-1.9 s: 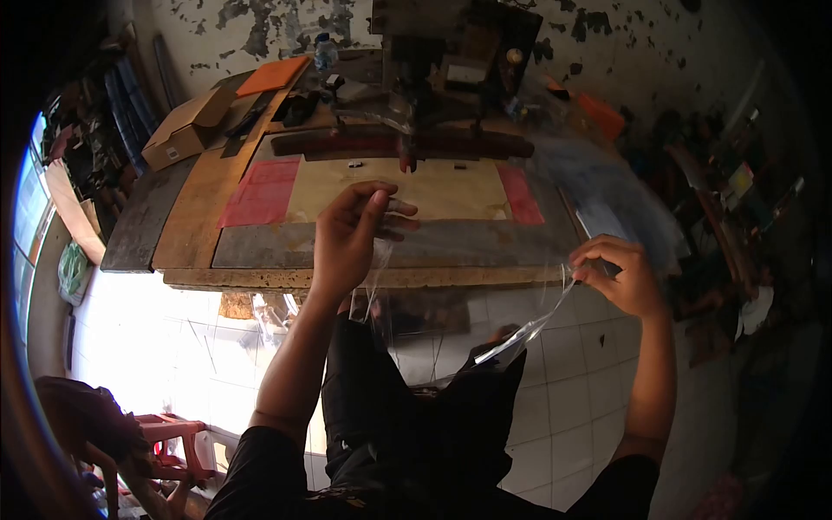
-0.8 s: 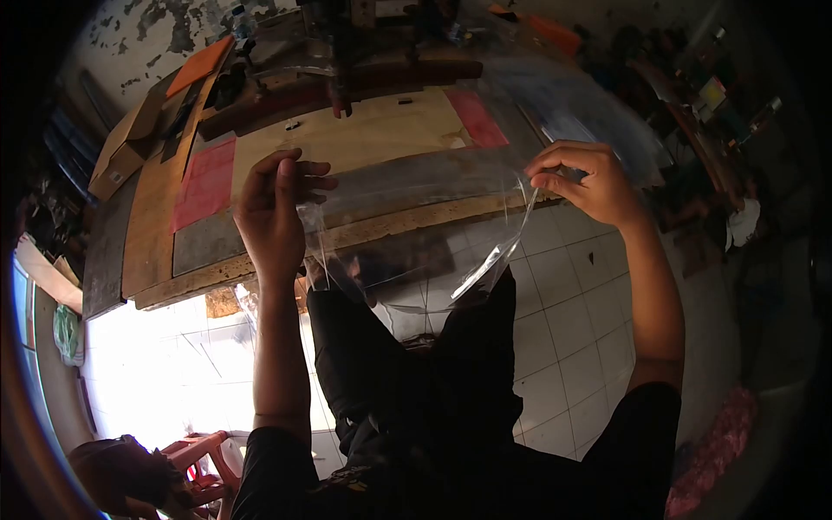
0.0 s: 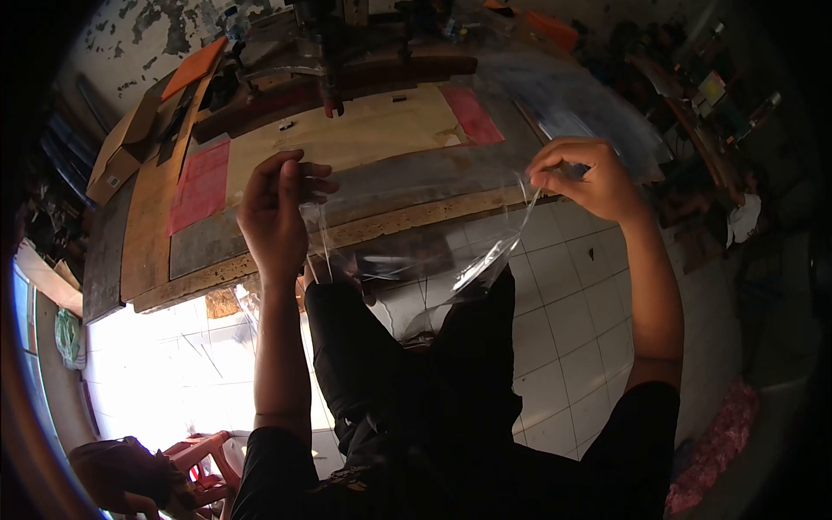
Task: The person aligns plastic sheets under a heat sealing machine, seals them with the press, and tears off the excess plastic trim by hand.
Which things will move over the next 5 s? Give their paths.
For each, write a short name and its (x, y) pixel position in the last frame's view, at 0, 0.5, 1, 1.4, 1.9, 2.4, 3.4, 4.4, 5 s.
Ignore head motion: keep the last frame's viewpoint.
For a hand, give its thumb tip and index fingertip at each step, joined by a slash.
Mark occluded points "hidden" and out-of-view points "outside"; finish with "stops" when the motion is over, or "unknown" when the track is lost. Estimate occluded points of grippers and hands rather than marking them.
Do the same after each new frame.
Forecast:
clear plastic sheet: (419, 237) (410, 235) (393, 228) (385, 213) (375, 205) (373, 208) (379, 256) (373, 228) (360, 186)
left hand: (291, 166)/(301, 152) (269, 174)/(279, 162) (229, 181)/(240, 167) (212, 177)/(227, 164) (233, 153)/(256, 142) (247, 145)/(264, 138) (279, 259)/(282, 253) (269, 164)/(271, 169) (281, 156)/(280, 157)
right hand: (538, 183)/(537, 179) (527, 171)/(524, 167) (519, 150)/(515, 131) (520, 129)/(524, 100) (530, 95)/(538, 78) (504, 94)/(509, 78) (463, 181)/(459, 180) (436, 121)/(443, 128) (419, 117)/(419, 115)

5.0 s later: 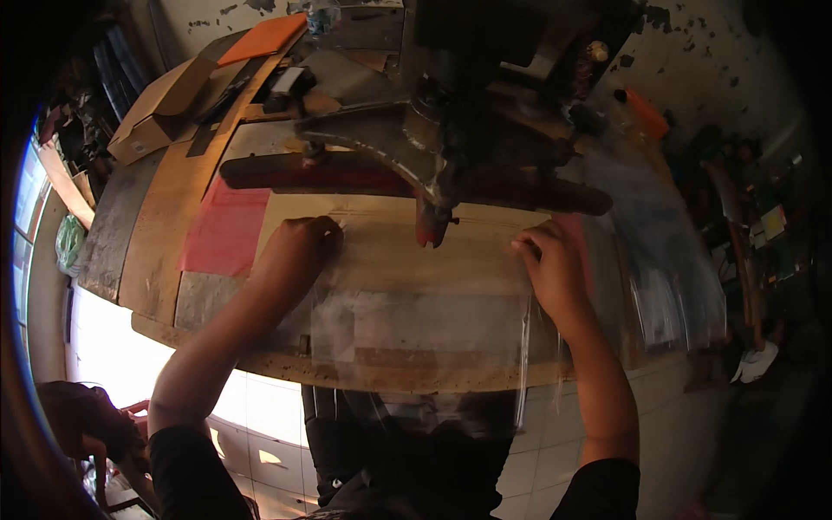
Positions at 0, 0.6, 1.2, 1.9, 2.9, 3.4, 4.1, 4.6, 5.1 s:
clear plastic sheet: (426, 318) (434, 300) (415, 311) (415, 307) (435, 335) (442, 333) (448, 324) (442, 326) (434, 333)
left hand: (336, 239)/(335, 234) (333, 237)/(336, 227) (330, 247)/(332, 231) (327, 248)/(330, 234) (347, 258)/(331, 244) (347, 260)/(333, 242) (347, 245)/(335, 216) (328, 259)/(326, 233) (282, 319)/(283, 307)
right hand: (521, 244)/(523, 241) (527, 249)/(521, 234) (529, 258)/(521, 242) (528, 258)/(523, 242) (518, 267)/(517, 242) (519, 270)/(518, 244) (532, 252)/(530, 228) (540, 257)/(537, 231) (598, 295)/(593, 279)

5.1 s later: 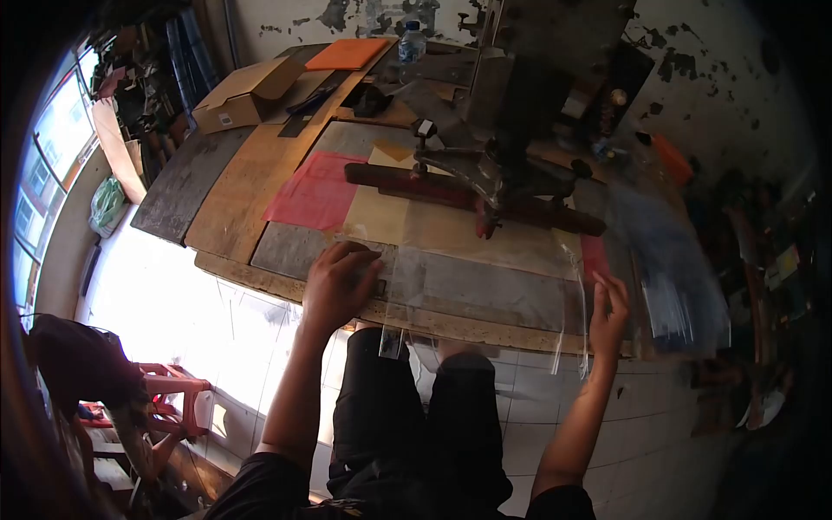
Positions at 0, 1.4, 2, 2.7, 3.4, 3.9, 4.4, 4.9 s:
clear plastic sheet: (484, 289) (484, 289) (484, 289) (484, 289) (484, 300) (488, 293) (507, 343) (536, 373)
right hand: (598, 285)/(595, 275) (615, 294)/(605, 292) (615, 295)/(605, 295) (611, 297)/(604, 302) (590, 291)/(591, 285) (569, 256)/(568, 257) (618, 325)/(617, 313) (659, 368)/(648, 360)

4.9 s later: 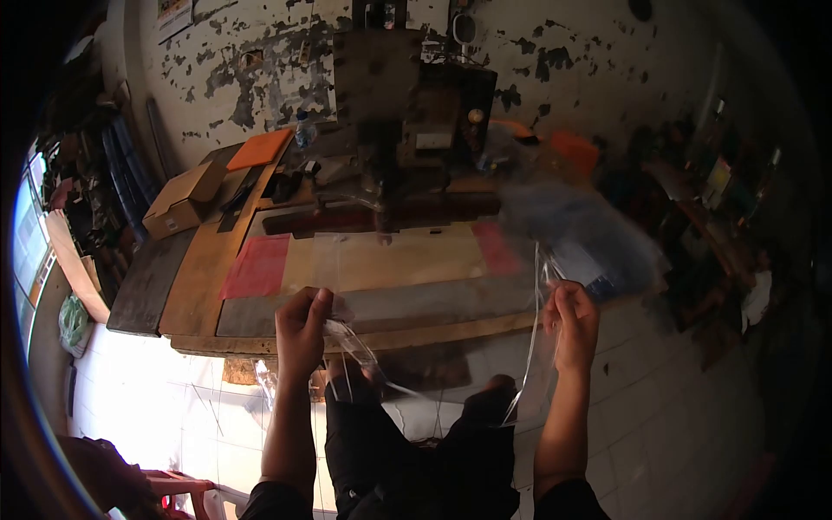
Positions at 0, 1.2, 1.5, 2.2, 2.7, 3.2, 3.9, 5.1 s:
clear plastic sheet: (435, 325) (427, 343) (430, 351) (422, 344) (420, 363) (423, 359) (424, 363) (407, 335)
left hand: (327, 291)/(337, 305) (328, 312)/(342, 315) (314, 302)/(331, 309) (332, 358)/(322, 356) (334, 376)/(320, 368) (329, 358)/(335, 345) (340, 331)/(347, 332) (334, 295)/(340, 292)
right hand: (560, 288)/(550, 289) (574, 306)/(561, 298) (558, 323)/(552, 302) (518, 377)/(524, 307) (503, 383)/(505, 350) (518, 332)/(514, 322) (525, 316)/(521, 311) (481, 294)/(478, 284)

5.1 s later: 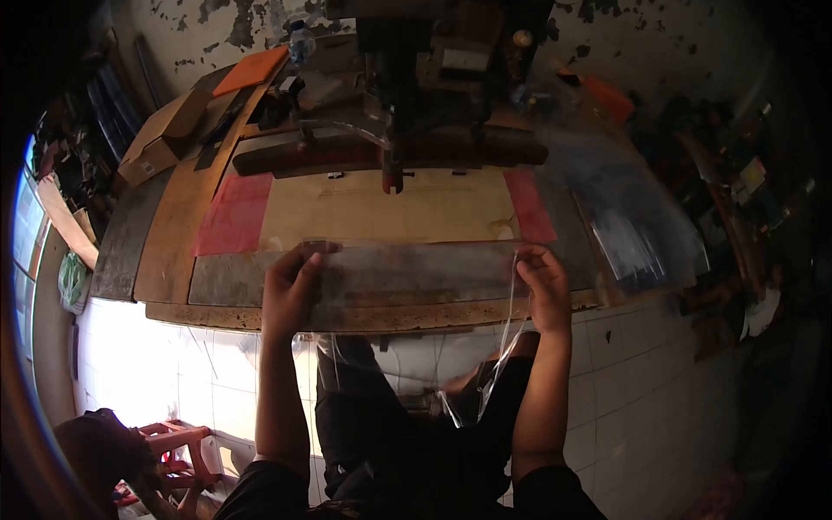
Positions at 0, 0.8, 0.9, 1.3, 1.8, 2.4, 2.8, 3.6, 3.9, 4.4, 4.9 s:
left hand: (321, 257)/(331, 251) (329, 269)/(325, 239) stops

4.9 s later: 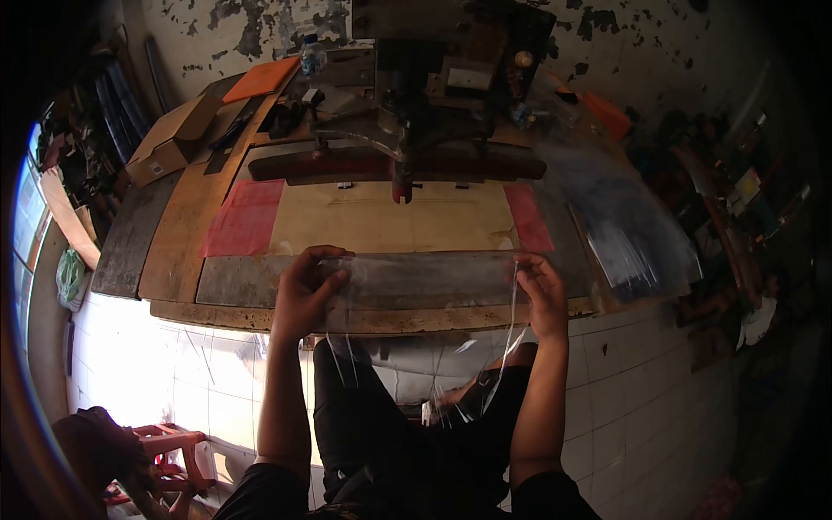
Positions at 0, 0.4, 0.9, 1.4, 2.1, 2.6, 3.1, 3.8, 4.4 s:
clear plastic sheet: (429, 322) (429, 322) (430, 326) (524, 283) (540, 472) (477, 436) (405, 438) (414, 436) (421, 420)
left hand: (343, 274)/(339, 254) (343, 275)/(339, 255) (343, 273)/(334, 244) (446, 428)/(426, 399) (374, 411)/(370, 373) (371, 394)/(356, 396) (408, 409)/(430, 417) (442, 402)/(453, 411) (425, 398)/(433, 396)
right hand: (520, 274)/(516, 259) (518, 274)/(516, 260) (519, 272)/(522, 254) (697, 326)/(705, 309) (690, 447)/(726, 423) (625, 407)/(641, 392) (475, 459)/(509, 394) (427, 464)/(450, 387) (440, 446)/(454, 373)

